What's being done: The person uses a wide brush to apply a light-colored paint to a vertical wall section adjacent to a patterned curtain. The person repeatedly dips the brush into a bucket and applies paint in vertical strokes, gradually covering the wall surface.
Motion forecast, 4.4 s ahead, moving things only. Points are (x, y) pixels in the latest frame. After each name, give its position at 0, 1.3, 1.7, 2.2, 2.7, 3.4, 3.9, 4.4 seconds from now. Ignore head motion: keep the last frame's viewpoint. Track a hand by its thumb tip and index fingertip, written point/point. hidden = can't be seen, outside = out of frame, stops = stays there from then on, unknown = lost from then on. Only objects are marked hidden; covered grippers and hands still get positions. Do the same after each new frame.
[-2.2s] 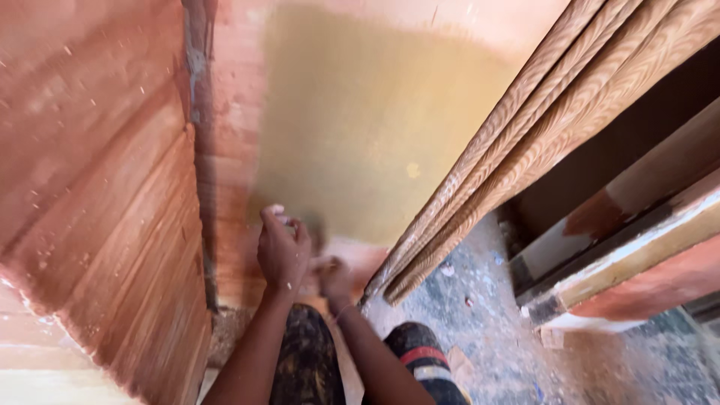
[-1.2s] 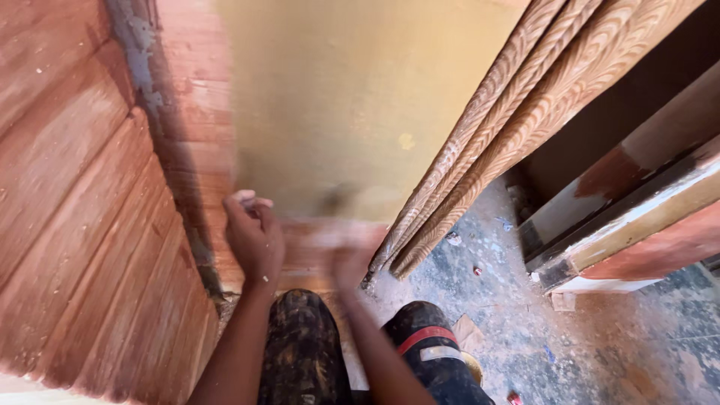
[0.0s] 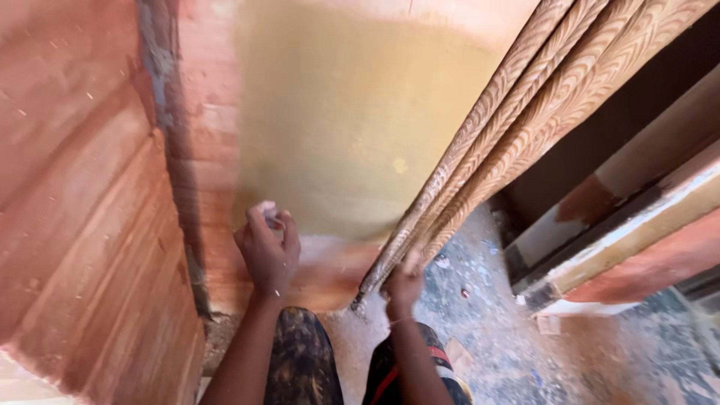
wide paintbrush: (416, 245) (299, 210) (440, 225) (296, 204) (466, 193) (438, 172) (387, 273) (389, 217)
left hand: (282, 210)/(270, 203) (265, 196)/(252, 196) (263, 200)/(249, 197) (227, 195)/(218, 197) (301, 212)/(285, 202) (307, 216)/(290, 203) (308, 217)/(291, 203) (306, 224)/(289, 210)
right hand: (387, 262)/(403, 251) (307, 238)/(315, 221) (415, 246)/(427, 236) (296, 240)/(305, 224) (452, 233)/(470, 218) (436, 222)/(443, 201) (393, 284)/(391, 271) (392, 249)/(396, 231)

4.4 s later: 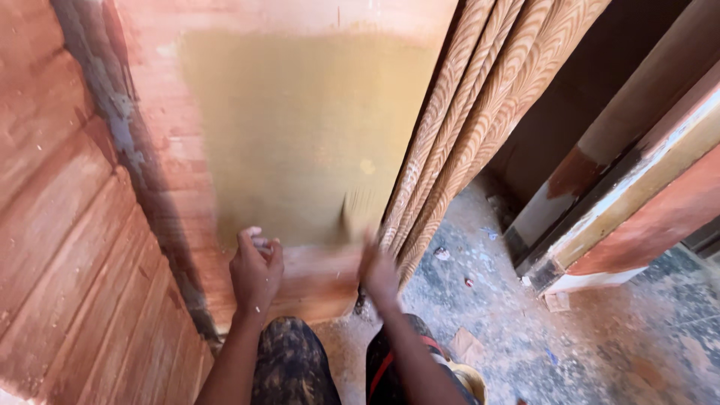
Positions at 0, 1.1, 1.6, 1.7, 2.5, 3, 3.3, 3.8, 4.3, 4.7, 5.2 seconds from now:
wide paintbrush: (361, 223) (338, 187) (328, 297) (320, 242) (306, 145) (311, 211) (371, 32) (320, 246) (311, 175) (304, 154) (322, 264)
left hand: (275, 240)/(257, 229) (274, 238)/(257, 228) (269, 231)/(251, 221) (267, 232)/(249, 223) (248, 229)/(236, 227) (244, 228)/(231, 227) (252, 233)/(240, 230) (251, 226)/(237, 223) (252, 231)/(239, 228) stops
right hand: (368, 253)/(369, 236) (348, 245)/(350, 219) (327, 292)/(325, 282) (329, 274)/(329, 257) (315, 218)/(320, 193) (320, 240)/(319, 231) (378, 110)/(382, 77) (333, 268)/(330, 255) (327, 217)/(324, 205) (317, 189)/(316, 178) (333, 281)/(333, 268)

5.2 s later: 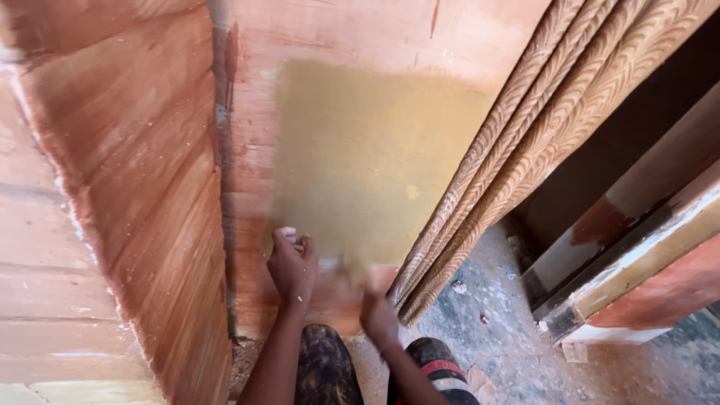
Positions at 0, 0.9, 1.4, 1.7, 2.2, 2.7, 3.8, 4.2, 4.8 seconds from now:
wide paintbrush: (359, 277) (362, 284) (461, 153) (406, 247) (491, 128) (398, 299) (418, 210) (442, 161) (464, 146)
left hand: (306, 237)/(293, 233) (325, 248)/(311, 241) (332, 254)/(316, 245) (334, 256)/(316, 245) (341, 263)/(319, 247) (337, 266)/(314, 248) (339, 265)/(315, 247) stops
right hand: (368, 295)/(368, 282) (369, 295)/(369, 281) (462, 204)/(468, 184) (411, 272)/(408, 265) (480, 182)/(486, 165) (402, 293)/(403, 297) (426, 233)/(427, 224) (445, 205)/(450, 193) (471, 188)/(472, 175)

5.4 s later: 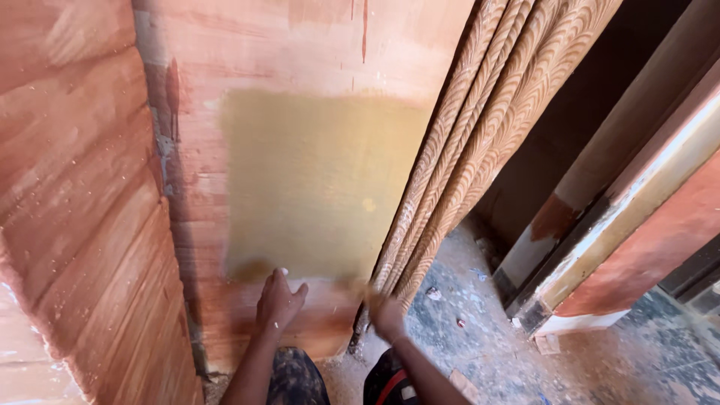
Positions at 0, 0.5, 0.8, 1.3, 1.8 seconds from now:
wide paintbrush: (364, 291) (389, 174) (359, 324) (404, 137) (354, 298)
right hand: (367, 292)/(371, 295) (397, 210)/(401, 195) (364, 310)/(367, 311) (408, 188)/(416, 172) (357, 308)/(359, 301)

